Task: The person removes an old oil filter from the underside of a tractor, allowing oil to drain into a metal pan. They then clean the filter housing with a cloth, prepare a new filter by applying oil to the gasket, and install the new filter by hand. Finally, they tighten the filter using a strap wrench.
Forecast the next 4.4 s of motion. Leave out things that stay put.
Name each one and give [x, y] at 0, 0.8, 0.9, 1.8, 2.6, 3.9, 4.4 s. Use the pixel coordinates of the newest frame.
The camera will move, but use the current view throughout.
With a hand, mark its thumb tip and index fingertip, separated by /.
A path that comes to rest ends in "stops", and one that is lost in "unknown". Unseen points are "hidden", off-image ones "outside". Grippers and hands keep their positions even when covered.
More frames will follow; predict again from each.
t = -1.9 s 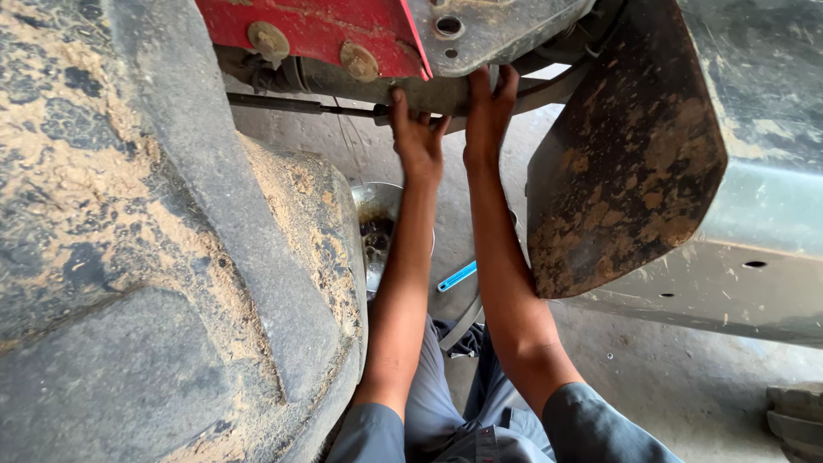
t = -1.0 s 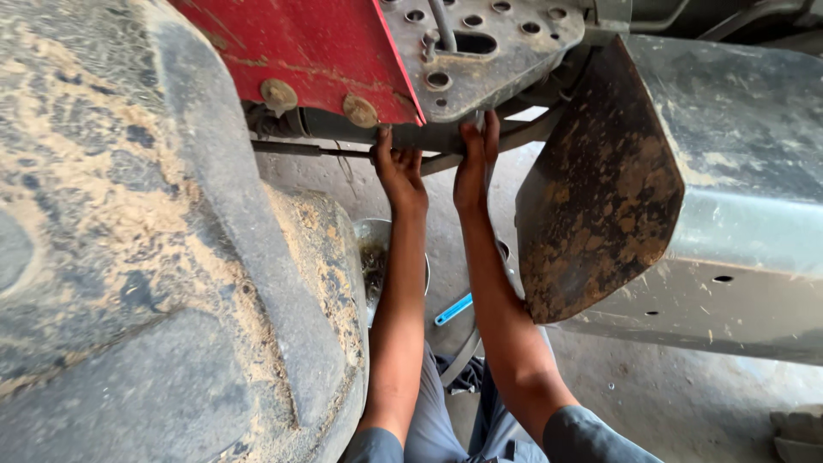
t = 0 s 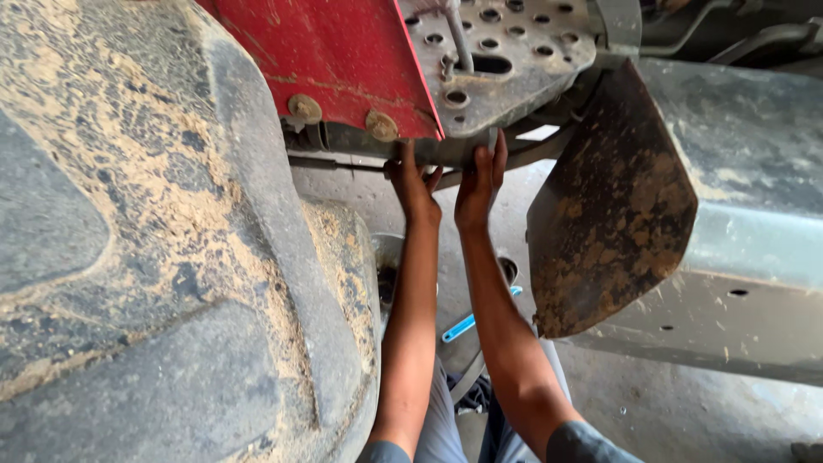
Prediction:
left hand: [409, 143]/[402, 149] [404, 141]/[408, 131] [398, 145]/[409, 127] [412, 131]/[401, 139] [408, 137]/[406, 132] [404, 144]/[411, 132] [408, 143]/[416, 129]
right hand: [487, 151]/[497, 126] [480, 137]/[484, 131] [478, 128]/[478, 129] [478, 150]/[496, 123] [483, 141]/[489, 136] [480, 125]/[491, 119] [486, 124]/[490, 115]

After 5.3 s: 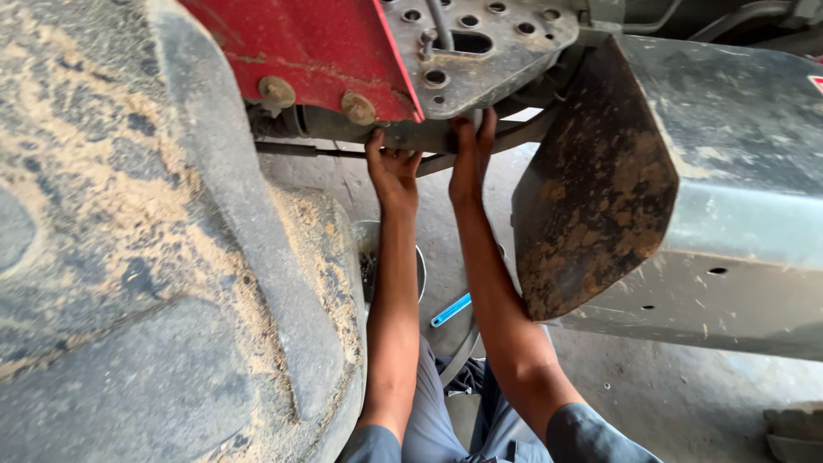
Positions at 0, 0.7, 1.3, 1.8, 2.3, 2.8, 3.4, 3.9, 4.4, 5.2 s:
left hand: [373, 131]/[383, 119] [367, 140]/[381, 131] [357, 140]/[378, 125] [342, 144]/[368, 134] [344, 143]/[361, 124] [340, 145]/[360, 129] [344, 145]/[366, 131] [346, 149]/[373, 132] [338, 141]/[362, 124] [341, 138]/[360, 123]

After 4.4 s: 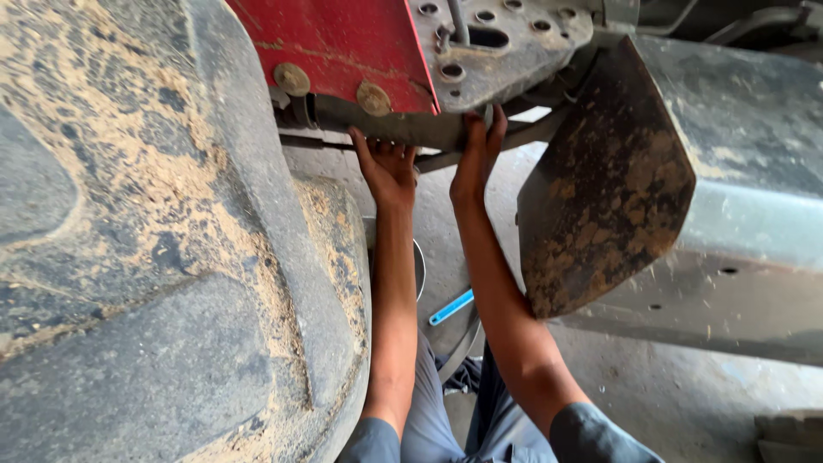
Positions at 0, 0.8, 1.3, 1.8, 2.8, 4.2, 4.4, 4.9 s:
right hand: [479, 116]/[493, 100] [478, 110]/[496, 98] [483, 121]/[498, 105] [480, 122]/[498, 108] [487, 125]/[500, 103] [479, 123]/[491, 102] [488, 111]/[481, 104] [478, 134]/[481, 119]

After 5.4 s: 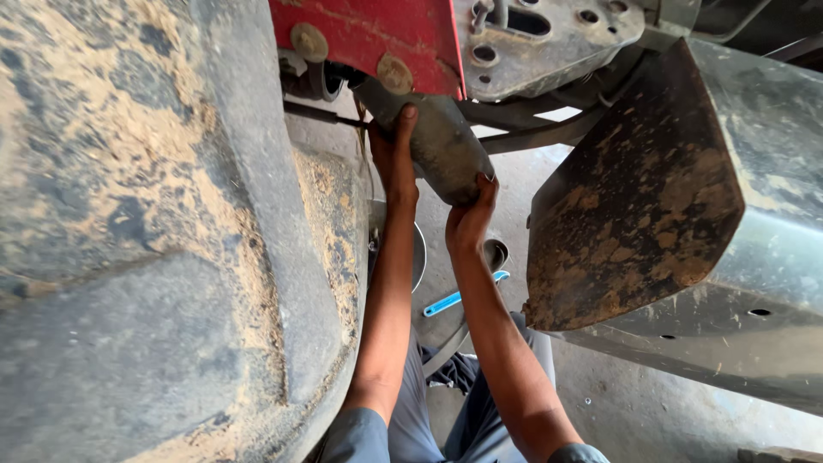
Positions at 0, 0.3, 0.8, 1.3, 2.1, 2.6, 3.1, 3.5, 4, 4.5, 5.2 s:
grey cylindrical oil filter: [428, 139] [422, 153] [426, 205] [448, 252] [425, 272] [419, 275] [424, 281] [446, 253] [463, 233] [459, 229] [467, 219]
round metal pan: [382, 248] [382, 248] [382, 248] [382, 248] [382, 248] [382, 248] [382, 248] [373, 239] [369, 241] [372, 242] [380, 229]
left hand: [411, 111]/[386, 103] [410, 137]/[379, 132] [432, 205]/[382, 183] [458, 287]/[433, 237] [431, 309]/[423, 286] [407, 303]/[396, 275] [381, 297]/[373, 291] [375, 294]/[369, 284] [369, 279]/[370, 279] [363, 288]/[363, 283] [367, 290]/[371, 289]
right hand: [485, 179]/[480, 166] [472, 191]/[464, 178] [470, 217]/[443, 209] [468, 257]/[448, 247] [438, 258]/[429, 257] [424, 285]/[418, 267] [431, 287]/[431, 271] [455, 250]/[458, 236] [476, 230]/[485, 222] [468, 230]/[479, 211] [399, 241]/[393, 225]

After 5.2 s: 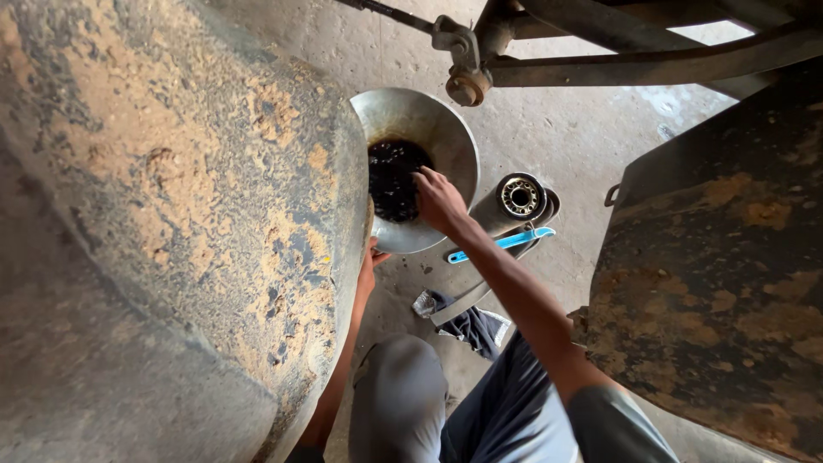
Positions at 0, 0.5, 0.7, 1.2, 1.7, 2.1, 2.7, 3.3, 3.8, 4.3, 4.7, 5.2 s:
round metal pan: [400, 172] [399, 168] [399, 168] [390, 184] [391, 187] [389, 188] [389, 184] [386, 169] [385, 180] [379, 192] [379, 208] [379, 208]
small metal bolt: hidden [405, 184] [398, 186] [430, 161] [456, 152] [458, 141] [474, 165] [467, 207] [429, 247] [420, 264] [436, 242] hidden
left hand: [372, 242]/[377, 241] [370, 242]/[374, 240] [367, 244]/[373, 243] [366, 243]/[371, 243] [363, 244]/[369, 241] [365, 234]/[364, 230] [370, 234]/[367, 228] [370, 235]/[368, 228] [364, 231]/[364, 227] [365, 237]/[362, 231] [378, 246]/[376, 266] [381, 158]/[396, 155]
right hand: [419, 193]/[415, 172] [403, 211]/[397, 204] [411, 182]/[405, 174] [438, 162]/[427, 152] [470, 150]/[454, 146] [469, 147]/[455, 132] [475, 169]/[469, 162] [470, 209]/[461, 201] [431, 251]/[429, 246] [418, 263]/[424, 261] [435, 238]/[436, 235] [435, 108]/[438, 107]

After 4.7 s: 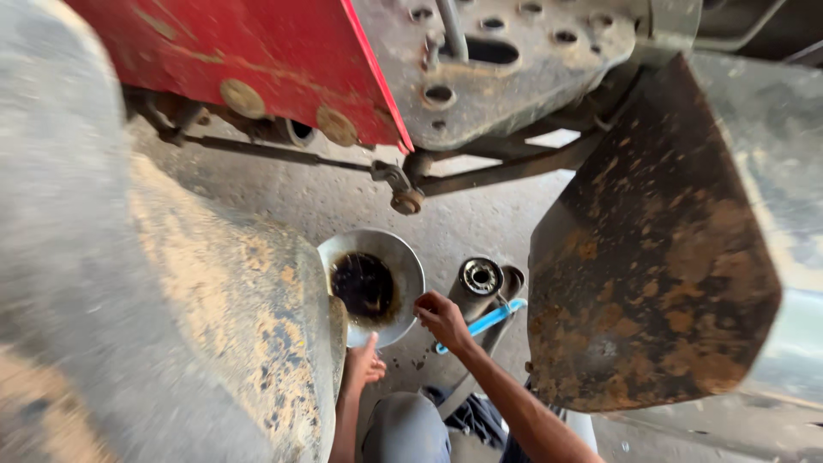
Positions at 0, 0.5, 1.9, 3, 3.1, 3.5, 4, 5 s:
left hand: [374, 329]/[376, 349] [354, 254]/[366, 249] [370, 239]/[381, 231] [367, 236]/[380, 226] [369, 237]/[381, 228] [370, 240]/[383, 229] [374, 240]/[388, 230] [458, 298]/[447, 299]
right hand: [416, 309]/[417, 307] [379, 212]/[382, 210] [341, 82]/[337, 69] [341, 88]/[340, 87] [342, 87]/[341, 87] [350, 85]/[349, 88] [354, 88]/[353, 97] [440, 336]/[443, 338]

